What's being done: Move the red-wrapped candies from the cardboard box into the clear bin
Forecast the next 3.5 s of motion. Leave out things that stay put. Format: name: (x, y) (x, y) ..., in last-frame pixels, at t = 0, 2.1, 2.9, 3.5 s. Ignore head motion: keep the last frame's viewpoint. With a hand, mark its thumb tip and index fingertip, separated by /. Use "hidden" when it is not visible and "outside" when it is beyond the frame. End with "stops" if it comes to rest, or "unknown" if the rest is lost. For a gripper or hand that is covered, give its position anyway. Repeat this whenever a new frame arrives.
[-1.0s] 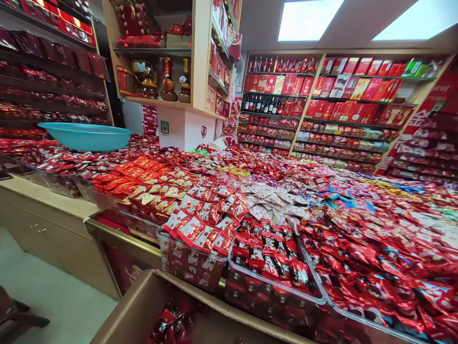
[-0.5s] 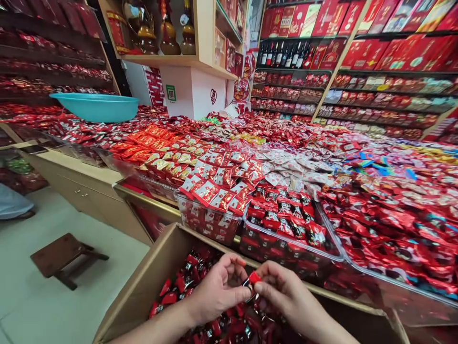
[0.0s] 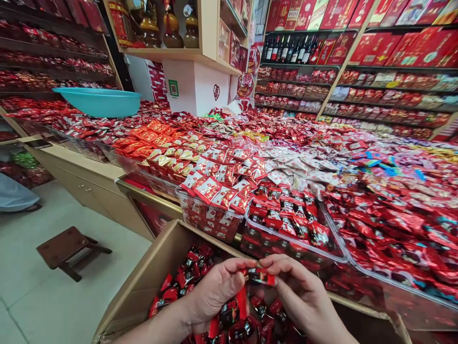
red and black wrapped candy: hidden hidden (256, 282) (248, 271)
left hand: (248, 281)/(256, 268) (239, 278)/(240, 269) (252, 258)/(252, 253) (256, 284)/(252, 238)
right hand: (273, 280)/(268, 279) (299, 225)/(294, 224) (267, 288)/(261, 265) (259, 282)/(250, 264)

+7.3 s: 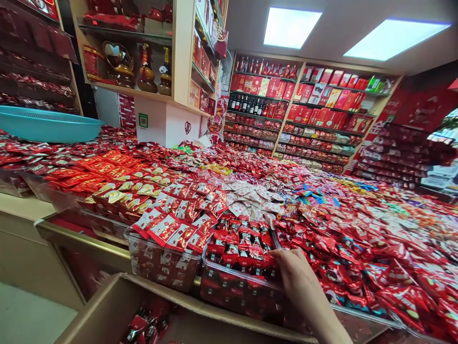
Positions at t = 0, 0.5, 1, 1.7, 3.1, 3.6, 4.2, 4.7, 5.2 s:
red and black wrapped candy: hidden hidden hidden (226, 326) (275, 264) (274, 265) hidden hidden hidden
red and black wrapped candy: hidden hidden hidden hidden hidden hidden (216, 312) (268, 254) hidden
right hand: (281, 258)/(270, 255) (274, 248)/(267, 252) (258, 289)/(250, 283) (229, 325)/(231, 327) (285, 267)/(281, 264) (281, 269)/(274, 269) (219, 328)/(218, 300) (264, 246)/(260, 246) (257, 246)/(250, 252)

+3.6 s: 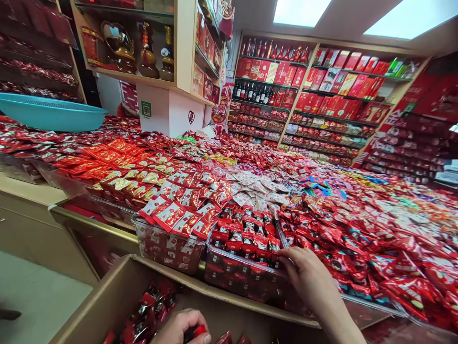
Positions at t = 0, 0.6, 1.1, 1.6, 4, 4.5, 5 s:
red and black wrapped candy: hidden (220, 293) (271, 242) hidden hidden hidden hidden
right hand: (283, 257)/(277, 257) (223, 308)/(221, 282) (267, 234)/(263, 234) (260, 235)/(253, 240) (213, 281)/(217, 287) unknown

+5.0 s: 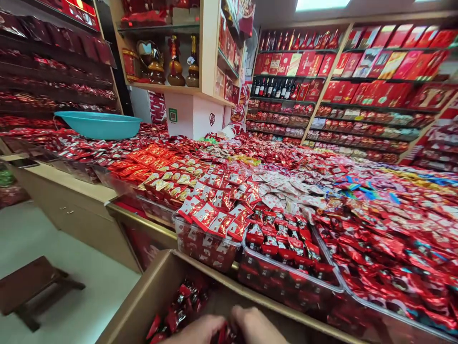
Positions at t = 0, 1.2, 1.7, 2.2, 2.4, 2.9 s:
red and black wrapped candy: hidden (266, 282) (271, 228) (263, 217) (262, 216) hidden
left hand: outside (235, 289)/(240, 280) (219, 278)/(226, 275) stops
right hand: outside/(236, 339) (281, 273)/(273, 272) (273, 224)/(271, 225) (266, 221)/(263, 222) (270, 220)/(265, 223) (280, 229)/(276, 230)

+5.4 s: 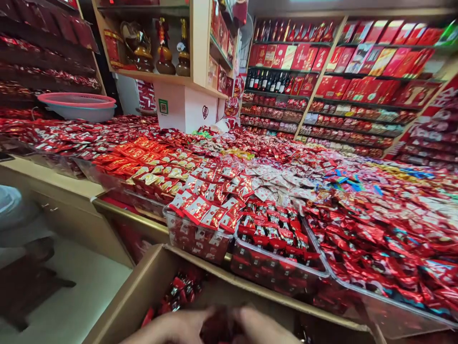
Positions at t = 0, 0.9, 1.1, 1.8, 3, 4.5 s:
red and black wrapped candy: hidden (239, 307) (241, 312) (267, 214) hidden hidden
red and black wrapped candy: hidden hidden hidden (217, 308) (228, 300) (287, 224)
left hand: outside/(229, 325) (228, 297)/(223, 318) (227, 302)/(227, 309) (220, 284)/(217, 296) (226, 298)/(229, 287) (222, 277)/(220, 279)
right hand: (235, 340)/(230, 330) (240, 302)/(238, 299) (239, 313)/(238, 309) (269, 207)/(264, 209) (261, 258)/(253, 253) (293, 225)/(289, 215)

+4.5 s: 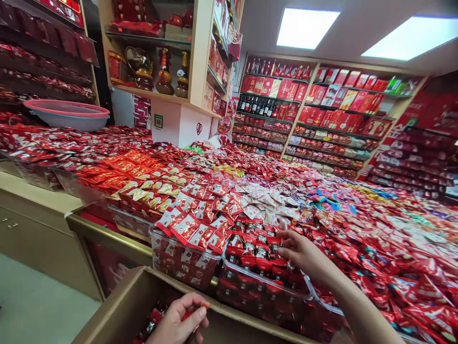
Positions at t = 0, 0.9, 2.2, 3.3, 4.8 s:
red and black wrapped candy: (190, 317) (226, 329) hidden (262, 226) hidden
left hand: (208, 306)/(206, 309) outside/(233, 291) (213, 290)/(214, 290) stops

